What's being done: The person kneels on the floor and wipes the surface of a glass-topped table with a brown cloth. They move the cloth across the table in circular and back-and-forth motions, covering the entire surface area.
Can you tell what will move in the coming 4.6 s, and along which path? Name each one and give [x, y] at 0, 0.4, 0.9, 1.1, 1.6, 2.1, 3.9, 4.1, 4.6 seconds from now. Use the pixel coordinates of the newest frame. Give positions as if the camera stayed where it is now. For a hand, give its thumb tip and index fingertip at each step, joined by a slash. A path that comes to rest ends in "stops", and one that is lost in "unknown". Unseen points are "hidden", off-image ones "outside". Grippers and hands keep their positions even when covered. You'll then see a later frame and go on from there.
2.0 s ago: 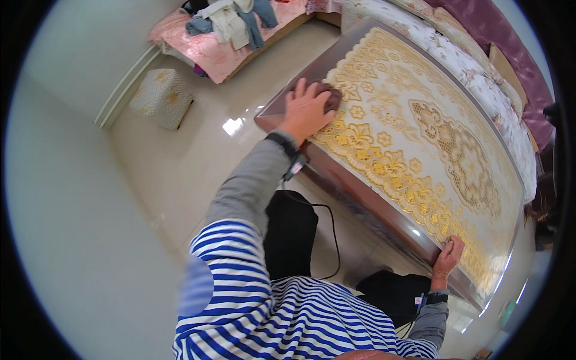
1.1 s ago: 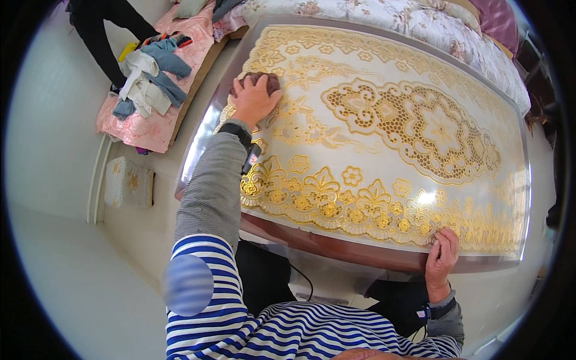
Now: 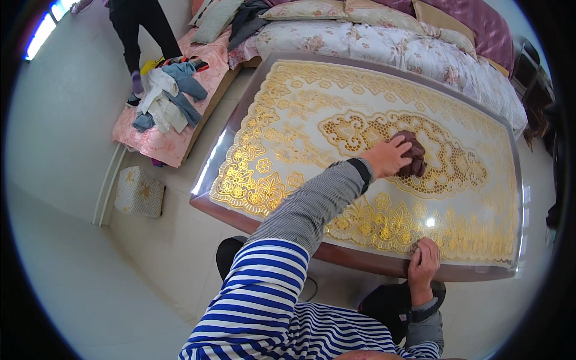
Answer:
brown cloth: [407, 153] [372, 118] [253, 93] [277, 88] [452, 152] [385, 90] [333, 66] [286, 70] [263, 95]
left hand: [398, 171]/[408, 161] [367, 129]/[370, 123] [260, 102]/[257, 93] [287, 102]/[286, 94] [444, 171]/[454, 162] [386, 106]/[389, 96] [338, 81]/[338, 75] [295, 82]/[292, 73] [276, 107]/[272, 97]
right hand: [419, 250]/[420, 244] [423, 252]/[423, 246] [422, 259]/[422, 251] [419, 260]/[419, 251] [413, 258]/[415, 250] [418, 260]/[418, 253] [417, 262]/[418, 256] [419, 262]/[419, 256] [416, 255]/[416, 248]

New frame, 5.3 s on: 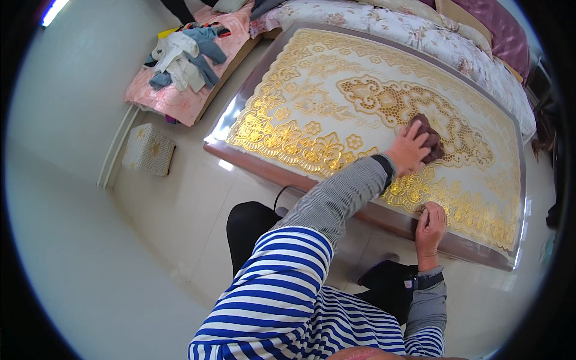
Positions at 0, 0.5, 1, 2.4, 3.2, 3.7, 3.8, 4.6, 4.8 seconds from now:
brown cloth: [424, 139] [235, 107] [240, 118] [218, 120] [426, 205] [347, 166] [314, 151] [271, 144] [362, 174]
left hand: [420, 164]/[425, 148] [249, 119]/[246, 107] [251, 136]/[249, 122] [221, 128]/[215, 119] [412, 231]/[424, 219] [344, 196]/[349, 179] [315, 178]/[316, 162] [289, 166]/[282, 150] [375, 209]/[374, 185]
right hand: [427, 211]/[427, 206] [430, 211]/[430, 205] [426, 210]/[427, 205] [431, 209]/[431, 206] [449, 222]/[449, 216] [457, 218]/[457, 213] [459, 218]/[458, 213] [456, 217]/[457, 213] [454, 216]/[454, 213]

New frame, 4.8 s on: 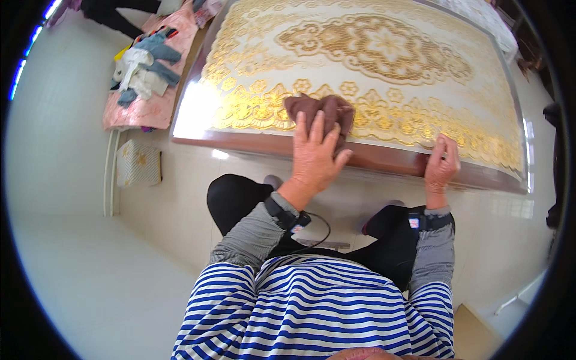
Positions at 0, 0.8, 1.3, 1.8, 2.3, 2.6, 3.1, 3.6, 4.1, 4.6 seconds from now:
brown cloth: [320, 116] [398, 119] [501, 159] [523, 178] [495, 164] [418, 125] [325, 105] [465, 101] [525, 161] [494, 112]
left hand: [346, 149]/[336, 124] [282, 109]/[275, 92] [277, 110]/[269, 98] [278, 114]/[273, 105] [293, 116]/[288, 104] [292, 118]/[286, 102] [246, 115]/[237, 101] [251, 114]/[241, 106] [241, 122]/[237, 114] [259, 122]/[256, 114]
right hand: [442, 139]/[441, 136] [368, 139]/[374, 117] [488, 161]/[495, 152] [517, 174]/[520, 168] [481, 160]/[487, 156] [390, 137]/[403, 122] [320, 135]/[316, 119] [450, 116]/[452, 103] [516, 154]/[521, 151] [481, 115]/[486, 104]

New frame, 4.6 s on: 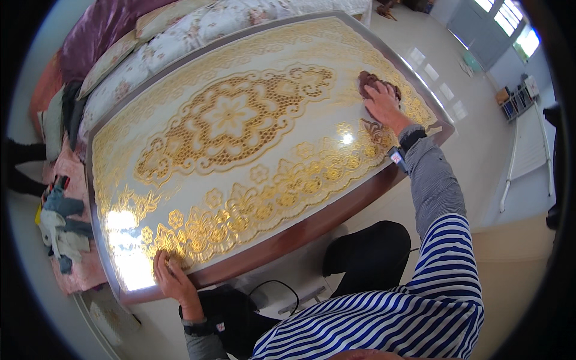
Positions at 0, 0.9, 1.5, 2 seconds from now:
brown cloth: [377, 88] [166, 205] [359, 71] [385, 71]
left hand: [169, 262]/[163, 254] [286, 294]/[283, 289] [288, 284]/[288, 279] [292, 287]/[290, 278]
right hand: [365, 102]/[365, 87] [187, 227]/[169, 216] [361, 85]/[356, 78] [378, 78]/[379, 76]

